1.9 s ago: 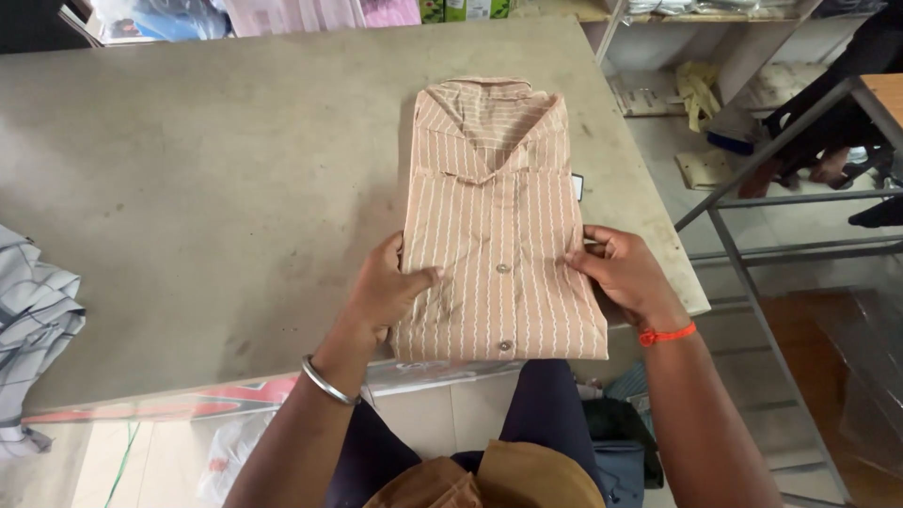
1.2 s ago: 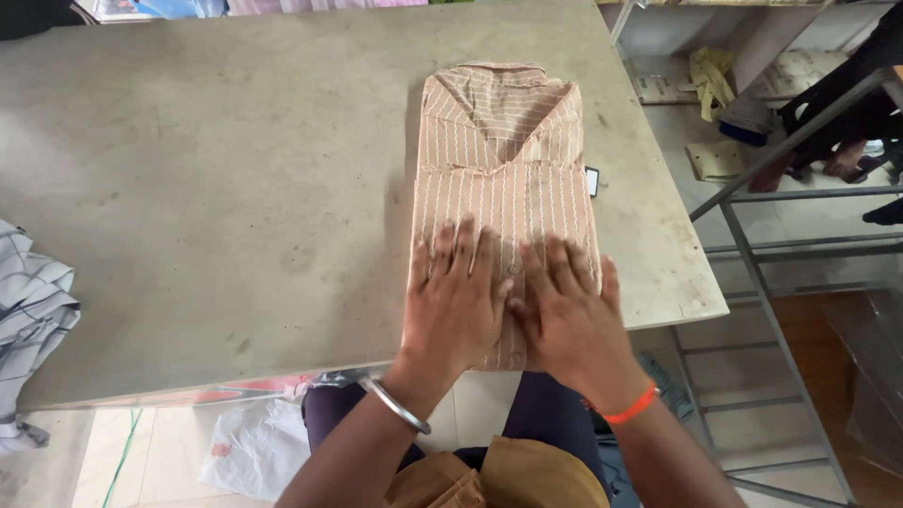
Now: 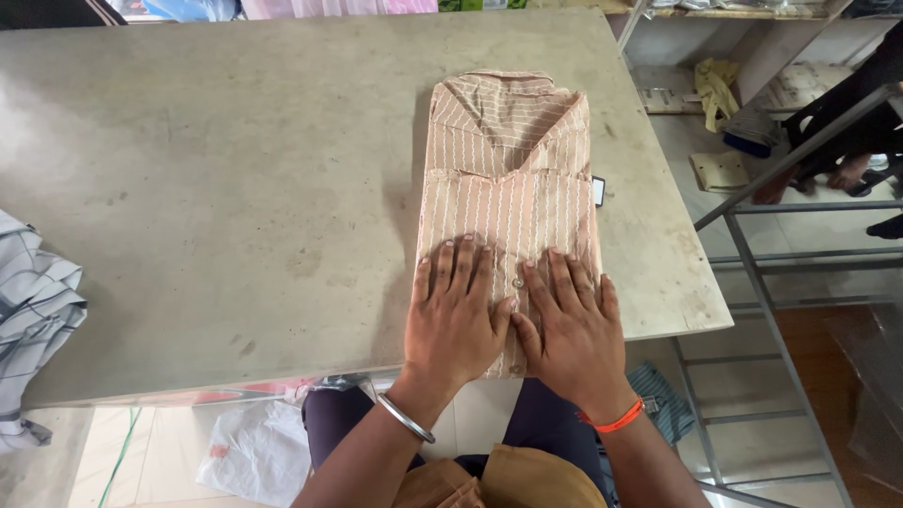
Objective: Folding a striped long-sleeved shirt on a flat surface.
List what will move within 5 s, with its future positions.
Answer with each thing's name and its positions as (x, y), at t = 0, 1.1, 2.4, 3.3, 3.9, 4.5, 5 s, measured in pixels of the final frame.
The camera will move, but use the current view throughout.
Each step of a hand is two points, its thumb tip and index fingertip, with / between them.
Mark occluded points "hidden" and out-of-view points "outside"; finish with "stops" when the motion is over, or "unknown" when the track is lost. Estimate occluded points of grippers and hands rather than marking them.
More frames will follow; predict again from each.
left hand: (509, 300)/(482, 244) (511, 299)/(484, 245) (511, 298)/(483, 244) (511, 297)/(483, 243) (514, 296)/(485, 242) (402, 408)/(424, 315) (411, 371)/(432, 336)
right hand: (517, 315)/(529, 263) (520, 314)/(530, 263) (519, 313)/(529, 262) (519, 312)/(530, 260) (528, 318)/(540, 265) (617, 375)/(612, 343) (609, 375)/(598, 353)

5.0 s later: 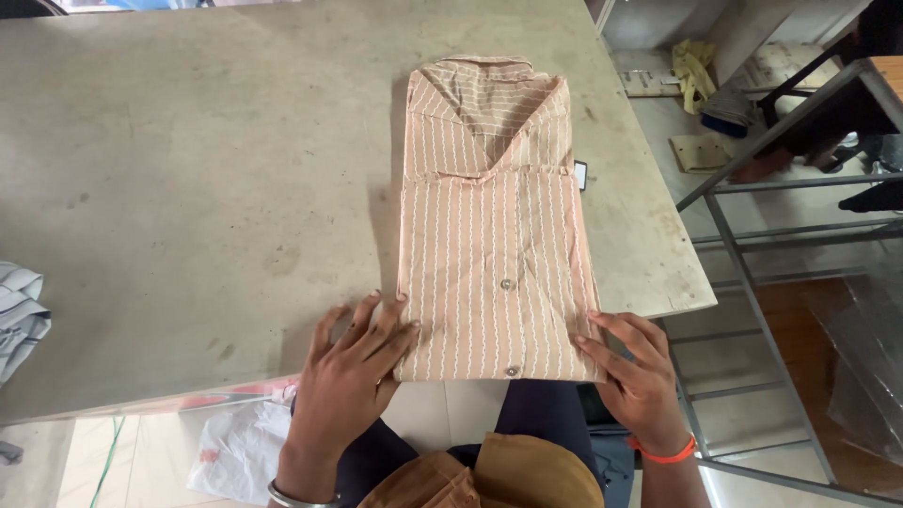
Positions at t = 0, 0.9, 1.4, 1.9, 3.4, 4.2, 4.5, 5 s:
peach striped long-sleeved shirt: (492, 223) (517, 271) (480, 187) (485, 186) (486, 198) (489, 201) (489, 198) (480, 188)
left hand: (393, 364)/(413, 327) (411, 353)/(407, 331) (426, 177)/(385, 129) (430, 172)/(382, 118) (424, 188)/(406, 155) (426, 188)/(406, 151) (425, 184)/(404, 149) (377, 146)/(348, 119)
right hand: (591, 358)/(579, 338) (699, 351)/(722, 295) (514, 162)/(552, 108) (537, 161)/(560, 102) (475, 191)/(494, 132) (506, 306)/(519, 252) (511, 292)/(501, 248) (510, 244)/(508, 224)

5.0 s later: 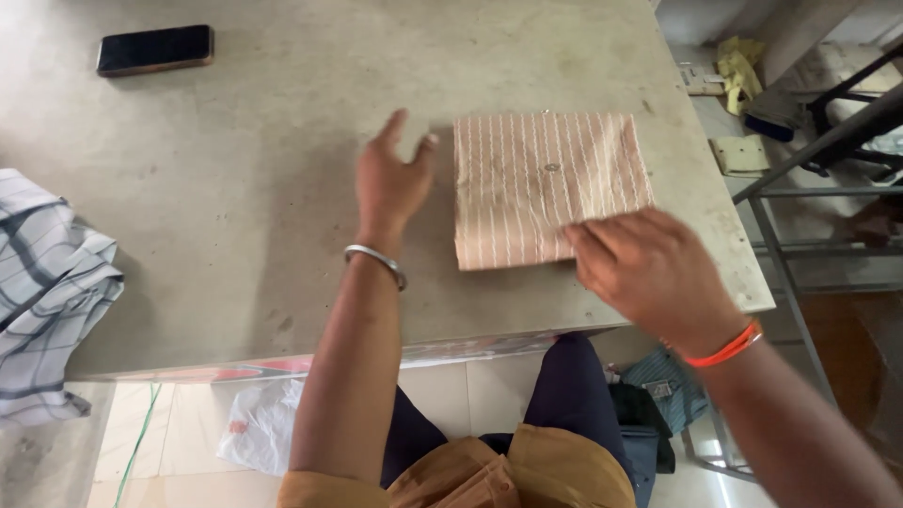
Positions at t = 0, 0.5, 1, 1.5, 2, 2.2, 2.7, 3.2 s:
peach striped long-sleeved shirt: (550, 190) (590, 152) (576, 200) (523, 220) (507, 241) (510, 238) (512, 237) (516, 232)
left hand: (434, 140)/(405, 111) (388, 128)/(369, 111) (410, 133)/(399, 115) (426, 146)/(417, 172) (430, 159)/(415, 144) (440, 166)/(427, 154) (449, 162)/(439, 150) (455, 162)/(439, 146)
right hand: (577, 250)/(577, 230) (667, 68)/(655, 39) (665, 177)/(667, 169) (603, 337)/(589, 310) (531, 399)/(521, 358) (536, 370)/(542, 314) (474, 365)/(491, 298) (482, 355)/(506, 286)

